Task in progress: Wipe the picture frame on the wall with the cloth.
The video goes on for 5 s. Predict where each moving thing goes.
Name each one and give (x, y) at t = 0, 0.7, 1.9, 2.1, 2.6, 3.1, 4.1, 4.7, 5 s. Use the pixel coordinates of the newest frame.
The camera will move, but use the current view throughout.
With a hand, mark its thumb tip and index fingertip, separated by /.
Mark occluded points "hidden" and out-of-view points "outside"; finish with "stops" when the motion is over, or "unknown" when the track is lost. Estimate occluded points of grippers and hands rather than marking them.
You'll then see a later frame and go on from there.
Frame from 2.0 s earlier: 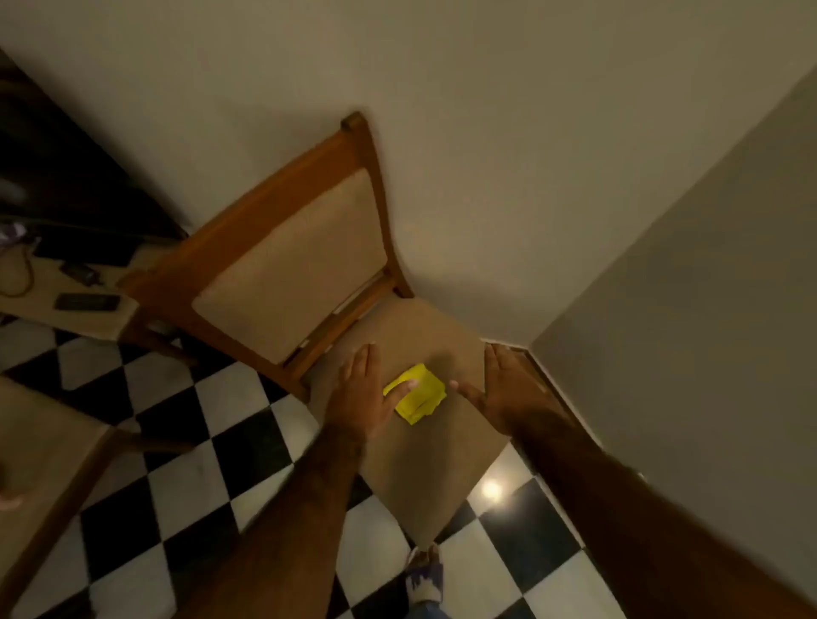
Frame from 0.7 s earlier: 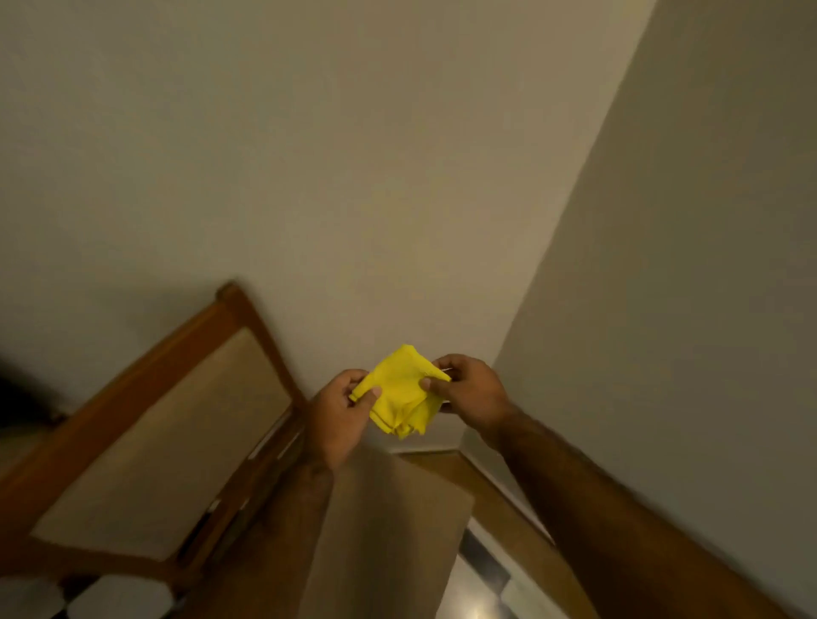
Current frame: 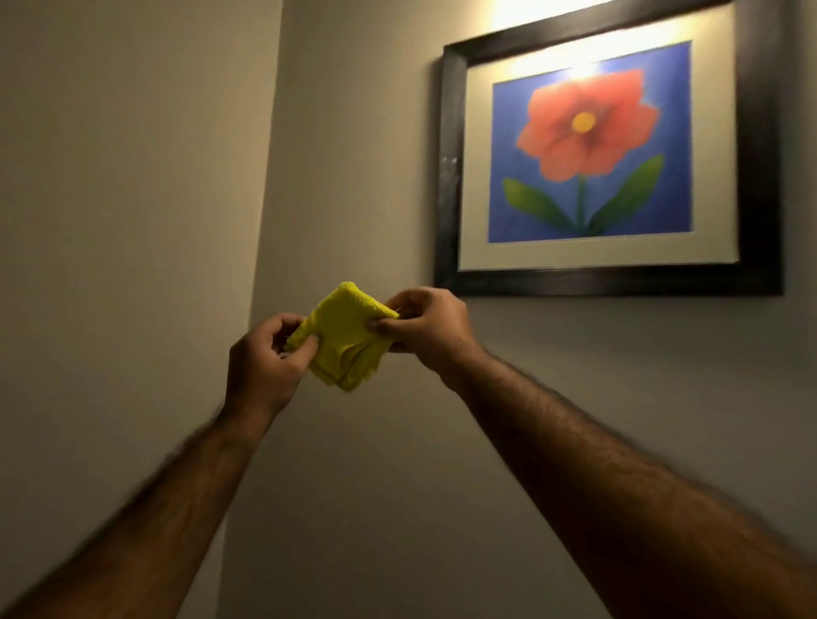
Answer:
folded yellow cloth: (345, 336) (455, 160) (467, 166) (470, 167) (472, 168) (466, 194) (452, 220) (454, 154) (452, 223)
left hand: (317, 337)/(311, 327) (432, 179)/(411, 175) (505, 197)/(460, 150) (504, 199)/(460, 154) (504, 192)/(457, 150) (487, 229)/(454, 182) (478, 244)/(445, 198) (487, 192)/(444, 145) (484, 262)/(445, 207)
right hand: (372, 329)/(383, 319) (469, 126)/(480, 111) (707, 169)/(773, 91) (683, 172)/(753, 93) stops

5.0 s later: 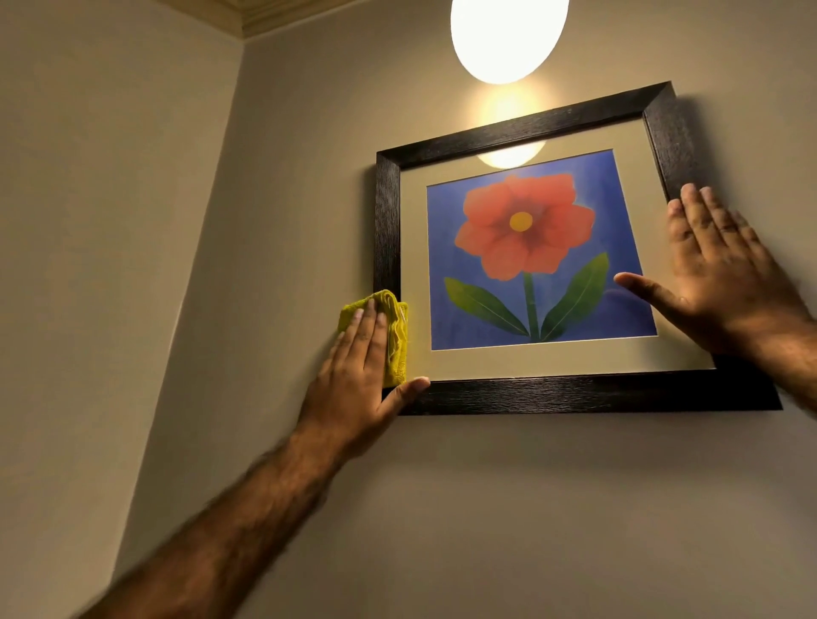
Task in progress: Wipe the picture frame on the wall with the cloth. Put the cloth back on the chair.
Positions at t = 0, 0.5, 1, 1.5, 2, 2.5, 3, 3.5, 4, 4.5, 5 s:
folded yellow cloth: (377, 334) (379, 225) (377, 344) (379, 236) (380, 297) (372, 296) (375, 302) (362, 290) (47, 503) outside hidden
left hand: (422, 378)/(377, 312) (430, 260)/(376, 214) (426, 388)/(376, 321) (428, 269)/(374, 227) (384, 289)/(375, 271) (371, 289)/(340, 253) (367, 293)/(353, 279) (347, 280)/(335, 267) outside unknown
right hand: (625, 273)/(685, 200) (626, 271)/(686, 197) (626, 274)/(686, 200) (627, 273)/(686, 197) (623, 275)/(684, 199) (624, 274)/(684, 200) (617, 263)/(682, 194) (348, 314)/(380, 293) (59, 517)/(92, 501) outside unknown

